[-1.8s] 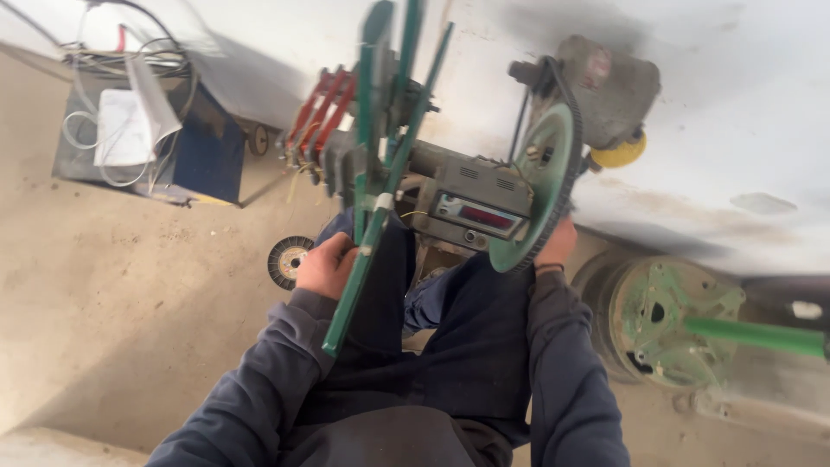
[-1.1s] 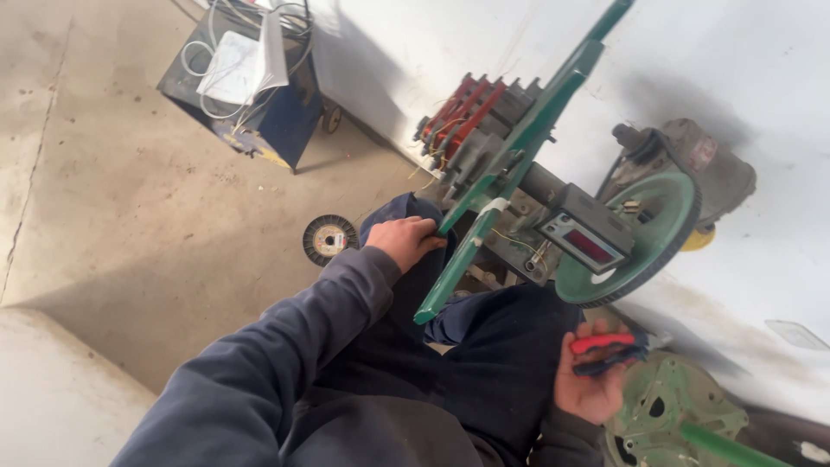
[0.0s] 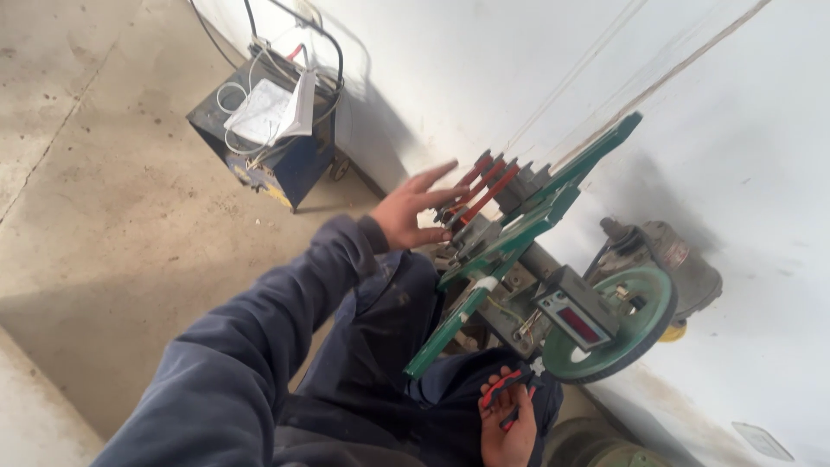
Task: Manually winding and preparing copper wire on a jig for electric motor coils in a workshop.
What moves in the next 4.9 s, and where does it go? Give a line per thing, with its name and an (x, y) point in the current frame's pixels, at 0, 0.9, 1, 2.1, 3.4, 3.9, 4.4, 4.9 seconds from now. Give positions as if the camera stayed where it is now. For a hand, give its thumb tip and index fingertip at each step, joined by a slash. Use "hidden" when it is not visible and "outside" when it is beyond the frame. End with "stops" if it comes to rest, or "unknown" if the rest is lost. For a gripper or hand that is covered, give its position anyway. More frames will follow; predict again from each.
red and blue cutting pliers: (512, 388) (493, 371) (479, 366) (442, 371) (425, 344) (426, 284) (428, 271) (420, 271)
green winding jig with copper coils: (503, 227) (508, 225) (508, 225) (499, 211) stops
bunch of yellow string ends: (446, 212) (446, 212) (440, 219) (423, 213) (430, 221) (428, 223) (425, 216) (423, 217)
left hand: (448, 238)/(461, 183) (446, 238)/(424, 156) (451, 247)/(434, 167) (414, 218)/(414, 245) (435, 238)/(431, 229) (419, 229)/(420, 251) (416, 224)/(411, 246) (415, 224)/(410, 246)
right hand: (524, 388)/(506, 372) (497, 377)/(482, 365) (477, 378)/(468, 371) (423, 391)/(423, 366) (411, 379)/(409, 348) (413, 312)/(411, 291) (412, 291)/(410, 273) (404, 293)/(406, 275)

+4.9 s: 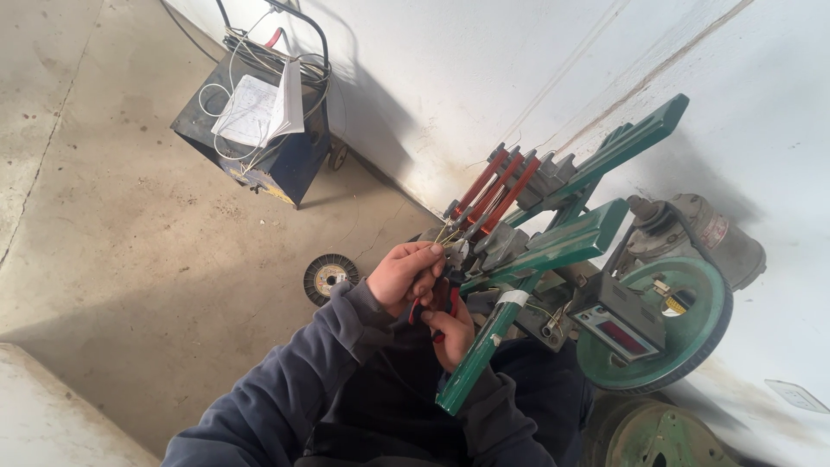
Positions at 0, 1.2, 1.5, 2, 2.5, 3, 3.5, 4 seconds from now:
red and blue cutting pliers: (442, 287) (446, 282) (443, 283) (435, 281) (440, 272) (430, 272) (435, 263) (436, 263)
bunch of yellow string ends: (445, 237) (440, 236) (440, 236) (436, 233) (433, 234) stops
left hand: (436, 245)/(434, 270) (431, 244)/(430, 270) (429, 243)/(428, 270) (422, 241)/(422, 267) (421, 239)/(422, 268) (413, 232)/(415, 260) stops
right hand: (429, 312)/(429, 293) (435, 316)/(426, 280) (433, 312)/(424, 279) (429, 319)/(418, 283) (434, 309)/(421, 274) (421, 309)/(413, 274) (427, 301)/(419, 260) (423, 298)/(418, 263)

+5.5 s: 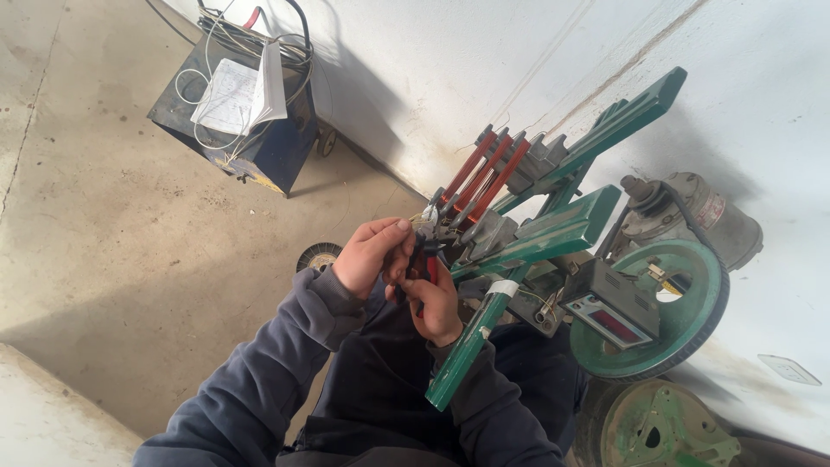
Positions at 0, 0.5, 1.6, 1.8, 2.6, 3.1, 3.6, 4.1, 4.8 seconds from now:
red and blue cutting pliers: (424, 253) (433, 334) (557, 431) (564, 426) (568, 412) (562, 409) (560, 408) (554, 399) (488, 394)
green winding jig with copper coils: (514, 209) (514, 209) (514, 209) (514, 209) (486, 219) (472, 195) (493, 215) (536, 255) (538, 259)
bunch of yellow string ends: (415, 219) (405, 260) hidden hidden hidden hidden hidden hidden hidden
left hand: (402, 220)/(404, 249) (392, 262)/(398, 284) (485, 281)/(491, 267) (496, 281)/(501, 266) (474, 363)/(477, 342) (470, 311)/(462, 259) (466, 324)/(467, 274) (433, 399)/(461, 370) (459, 310)/(485, 242)
right hand: (409, 281)/(403, 258) (440, 373)/(418, 331) (543, 436)/(560, 406) (546, 430)/(564, 400) (547, 423)/(559, 394) (544, 421)/(554, 392) (540, 421)/(551, 393) (539, 413)/(551, 382) (492, 409)/(506, 370)

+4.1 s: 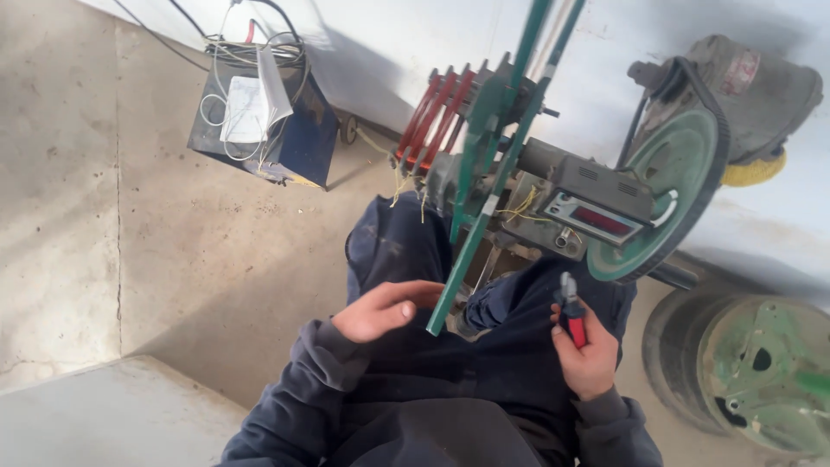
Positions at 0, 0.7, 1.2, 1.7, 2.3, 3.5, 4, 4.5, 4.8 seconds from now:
red and blue cutting pliers: (572, 311) (501, 317) (502, 318) (499, 315) (491, 315) (486, 306) (469, 297) (480, 315) (451, 345)
green winding jig with copper coils: (477, 149) (465, 144) (475, 144) (485, 138) (483, 147) (475, 145) (477, 146) (458, 144) (461, 134)
bunch of yellow string ends: (410, 192) (410, 192) (410, 192) (410, 192) (410, 192) (393, 181) (398, 178) (388, 176) (384, 174)
left hand: (408, 309)/(451, 288) (412, 219)/(400, 138) (397, 234)/(405, 223) (405, 187)/(396, 130) (397, 197)/(371, 151) (396, 189)/(407, 209) (399, 190)/(410, 210) (387, 188)/(400, 212) (384, 188)/(398, 212)
right hand: (558, 328)/(566, 296) (508, 331)/(515, 291) (502, 331)/(511, 294) (502, 332)/(509, 295) (493, 332)/(498, 294) (475, 323)/(471, 309) (464, 289)/(460, 263) (482, 306)/(463, 286) (446, 349)/(453, 314)

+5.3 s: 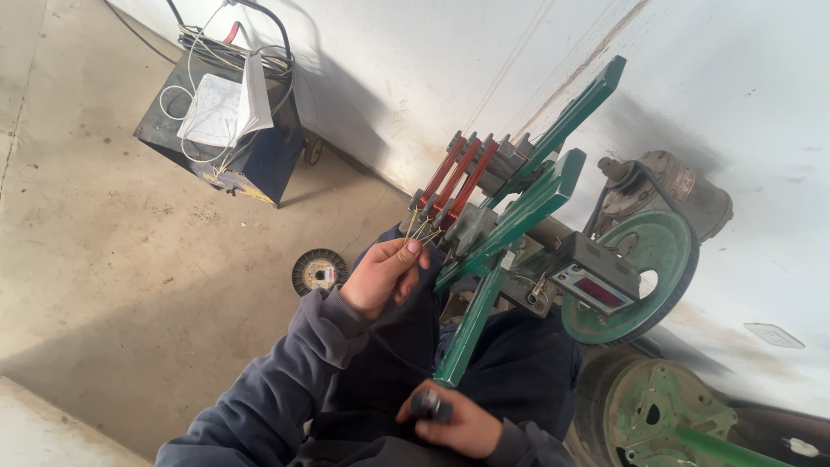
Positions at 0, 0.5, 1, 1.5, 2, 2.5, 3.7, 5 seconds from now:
red and blue cutting pliers: (429, 406) (421, 321) (431, 291) (429, 285) (424, 272) (414, 269) (479, 376) (565, 398)
bunch of yellow string ends: (421, 230) (423, 229) (420, 231) (417, 231) (412, 229) (404, 222) (444, 318) hidden
left hand: (414, 242)/(422, 267) (416, 241)/(427, 265) (412, 240)/(424, 264) (409, 241)/(422, 264) (400, 238)/(414, 263) (391, 231)/(405, 255) (439, 330)/(432, 337) (508, 280)/(518, 267)
right hand: (419, 435)/(407, 415) (406, 355)/(394, 321) (410, 301)/(406, 290) (413, 289)/(412, 294) (405, 275)/(394, 245) (399, 284)/(403, 292) (487, 405)/(469, 372) (555, 409)/(552, 374)

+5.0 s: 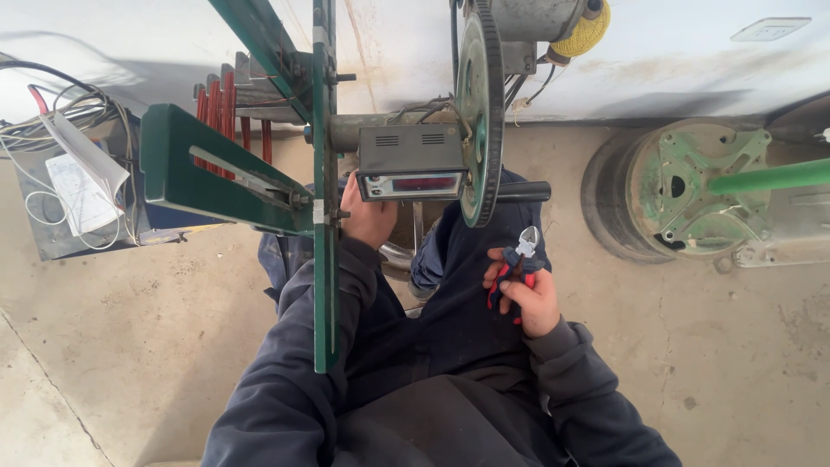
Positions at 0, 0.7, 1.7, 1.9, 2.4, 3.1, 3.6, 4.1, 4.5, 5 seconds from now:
red and blue cutting pliers: (516, 269) (518, 266) (513, 260) (512, 261) (512, 258) (514, 259) (513, 258) (514, 256) (514, 257) (530, 223)
left hand: (394, 191)/(393, 173) (396, 187)/(395, 166) (382, 158)/(376, 156) (371, 153)/(372, 154) (377, 159)/(377, 158) (396, 192)/(372, 175) (389, 189)/(383, 172) (374, 166)/(375, 147) (379, 165)/(367, 138) (370, 198)/(353, 167)
right hand: (508, 286)/(495, 252) (506, 280)/(495, 249) (503, 273)/(492, 246) (502, 274)/(491, 246) (501, 270)/(489, 245) (502, 269)/(492, 244) (503, 268)/(492, 244) (503, 268)/(493, 242) (504, 268)/(492, 243) (521, 230)/(515, 207)

